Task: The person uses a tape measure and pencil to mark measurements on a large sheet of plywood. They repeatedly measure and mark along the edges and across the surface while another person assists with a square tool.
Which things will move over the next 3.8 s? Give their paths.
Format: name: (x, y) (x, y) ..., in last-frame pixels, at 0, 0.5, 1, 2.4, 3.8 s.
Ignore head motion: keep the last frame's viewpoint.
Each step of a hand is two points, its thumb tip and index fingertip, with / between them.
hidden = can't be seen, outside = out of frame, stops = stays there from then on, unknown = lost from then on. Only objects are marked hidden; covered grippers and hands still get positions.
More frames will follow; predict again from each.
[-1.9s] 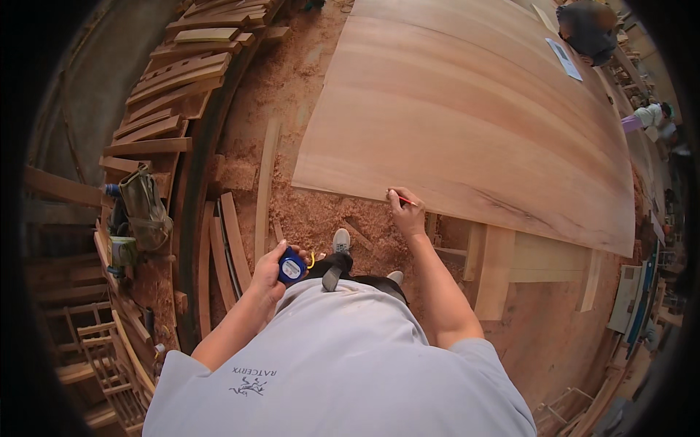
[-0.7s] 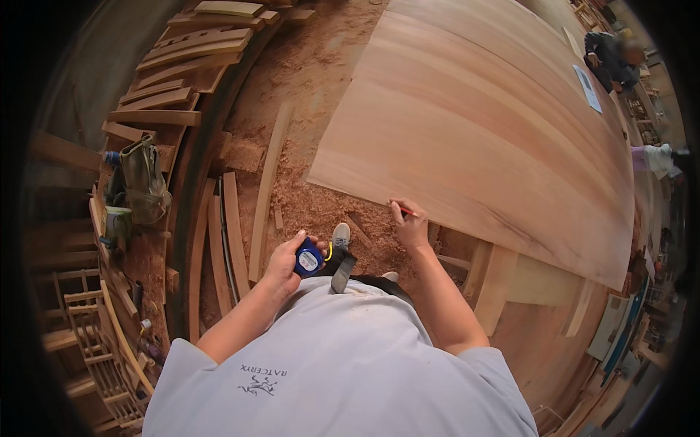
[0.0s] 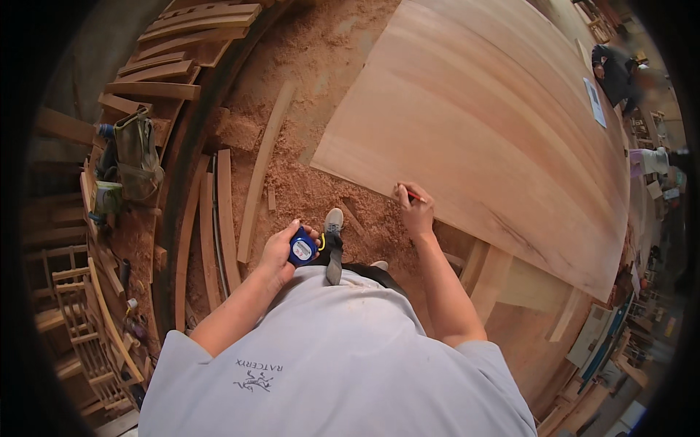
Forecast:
blue tape measure: (302, 248) (302, 248) (300, 244) (289, 255) (300, 250)
red pencil: (412, 194) (397, 201) (400, 190) hidden (400, 200)
left hand: (296, 221)/(307, 230) (294, 219)/(305, 228) (293, 216)/(305, 225) (286, 227)/(295, 237) (296, 222)/(306, 232)
right hand: (402, 189)/(399, 190) (387, 189)/(385, 188) (387, 187)/(386, 186) (386, 216)/(395, 194) (393, 192)/(387, 191)

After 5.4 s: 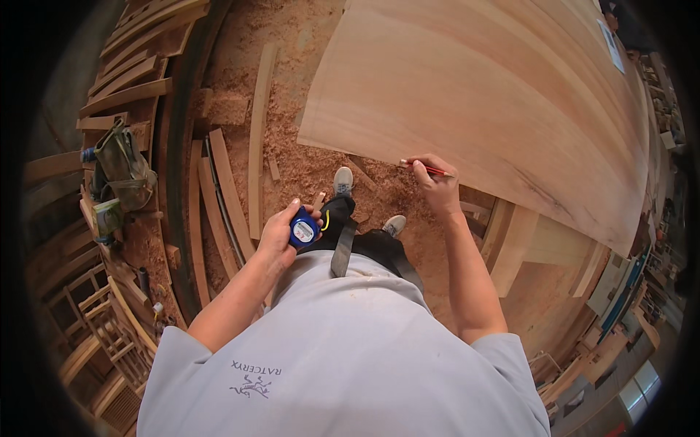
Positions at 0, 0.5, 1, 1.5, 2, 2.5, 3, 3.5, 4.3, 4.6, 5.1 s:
blue tape measure: (304, 229) (304, 228) (305, 229) (308, 229) (308, 229) (310, 228) (302, 234) (304, 232) (371, 217) (413, 244) (450, 243)
red pencil: (428, 168) (431, 159) (451, 167) (443, 167) (445, 166) (444, 164) (469, 180) (492, 196) (390, 204) (429, 220) (473, 211)
left hand: (296, 199)/(308, 209) (296, 197)/(309, 206) (297, 198)/(310, 208) (300, 198)/(313, 208) (300, 199)/(313, 208) (302, 197)/(315, 207) (294, 205)/(306, 215) (295, 205)/(308, 213) (364, 200)/(365, 192) (327, 150)/(330, 147) (396, 191)/(400, 182)
right hand: (419, 158)/(412, 158) (419, 154)/(413, 154) (441, 160)/(434, 159) (433, 162)/(428, 160) (435, 160)/(428, 160) (433, 159)/(427, 159) (418, 177)/(426, 152) (474, 185)/(487, 170) (354, 226)/(372, 183) (404, 230)/(404, 213) (449, 210)/(450, 214)

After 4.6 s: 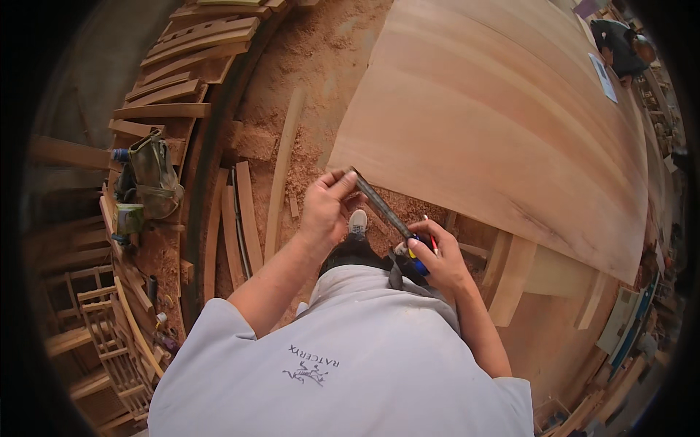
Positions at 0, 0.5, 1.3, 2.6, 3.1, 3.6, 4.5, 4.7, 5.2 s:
blue tape measure: (418, 255) (451, 258) (330, 223) (300, 170) stops
red pencil: (432, 236) (470, 230) (476, 219) (459, 193) (456, 189) (466, 191) (474, 193) stops
left hand: (352, 173)/(354, 172) (404, 208)/(408, 203) (358, 211)/(356, 215) (335, 164)/(324, 170) stops
right hand: (411, 244)/(411, 231) (449, 228)/(450, 233) (463, 199)/(458, 206) (443, 200)/(440, 190) (439, 198)/(437, 188) (447, 199)/(444, 191) (455, 201)/(452, 193) stops

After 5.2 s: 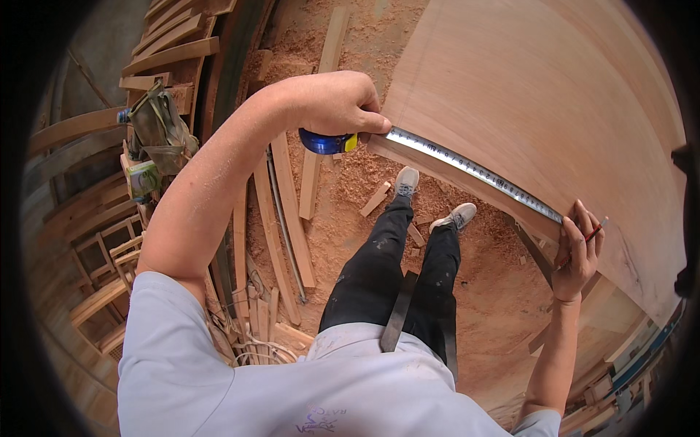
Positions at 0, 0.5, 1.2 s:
left hand: (390, 128)/(371, 134) (393, 128)/(371, 130) (382, 125)/(354, 131)

